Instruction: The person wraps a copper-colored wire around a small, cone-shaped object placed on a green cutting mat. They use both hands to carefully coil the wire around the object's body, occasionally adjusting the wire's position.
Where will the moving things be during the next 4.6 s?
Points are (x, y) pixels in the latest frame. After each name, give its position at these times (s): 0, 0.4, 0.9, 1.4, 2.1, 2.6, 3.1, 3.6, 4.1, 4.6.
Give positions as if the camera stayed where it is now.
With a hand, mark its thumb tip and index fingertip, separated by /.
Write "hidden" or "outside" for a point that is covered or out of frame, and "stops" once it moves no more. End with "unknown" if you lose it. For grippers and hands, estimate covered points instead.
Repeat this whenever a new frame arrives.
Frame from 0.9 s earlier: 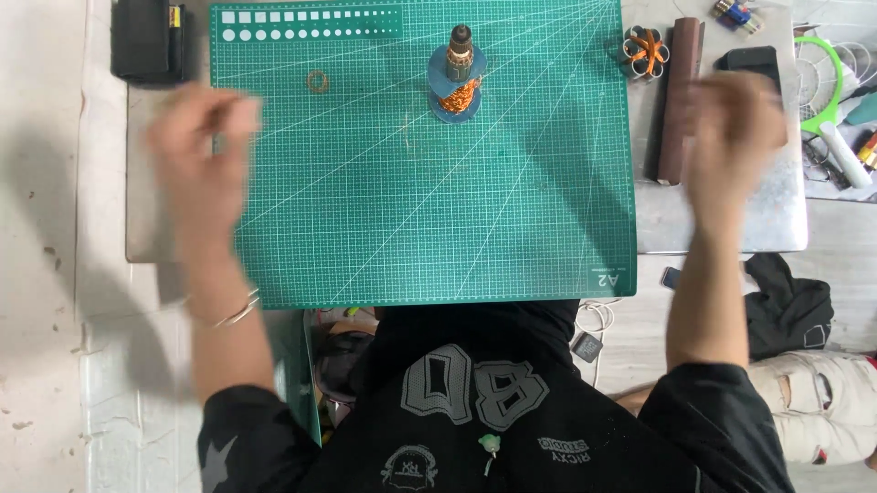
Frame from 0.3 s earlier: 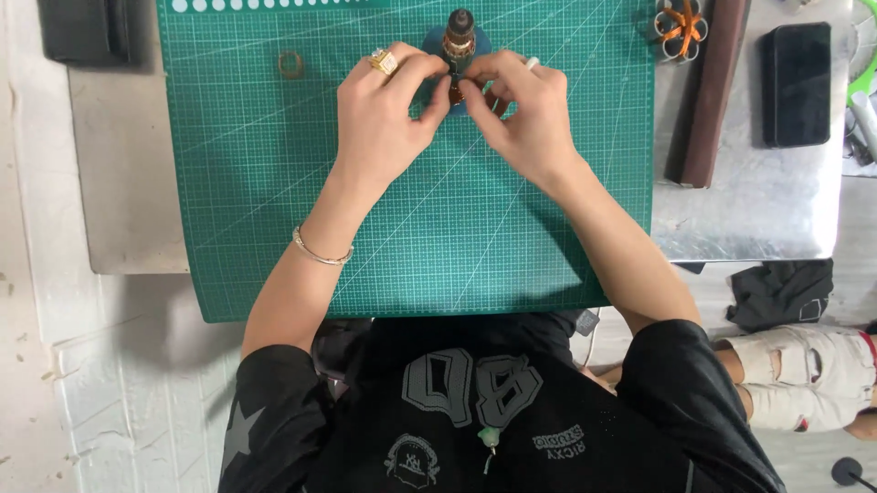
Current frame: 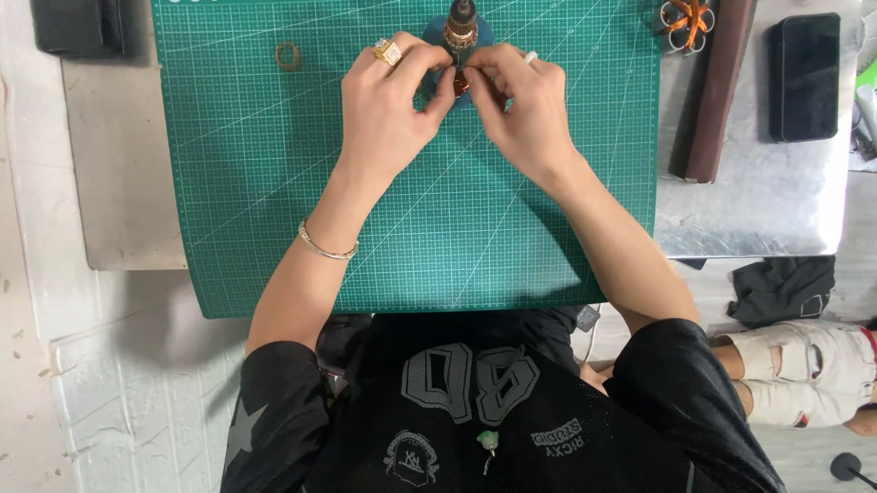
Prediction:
left hand: (448, 64)/(444, 65) (448, 61)/(444, 72) (437, 80)/(432, 92) (451, 69)/(453, 63) (437, 72)/(435, 82) (410, 67)/(414, 82) (427, 72)/(431, 90) (424, 80)/(425, 99) (438, 84)/(436, 98) (419, 75)/(416, 94)
right hand: (470, 70)/(472, 74) (470, 72)/(470, 77) (482, 74)/(483, 84) (465, 68)/(464, 66) (481, 68)/(481, 74) (506, 75)/(506, 83) (490, 77)/(491, 80) (488, 88)/(489, 91) (478, 93)/(479, 95) (492, 79)/(493, 85)

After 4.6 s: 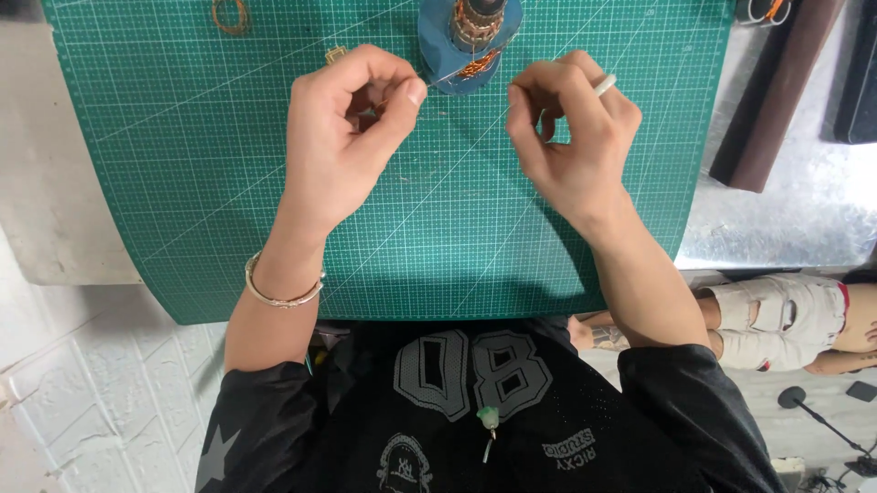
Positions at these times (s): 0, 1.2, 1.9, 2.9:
thin copper-colored wire: (463, 70) (480, 81) (470, 66) (483, 81)
left hand: (419, 83)/(414, 108) (440, 86)/(454, 98) (357, 63)/(372, 85) (448, 86)/(451, 93)
right hand: (518, 82)/(519, 92) (507, 80)/(501, 93) (569, 74)/(561, 99) (514, 91)/(507, 92)

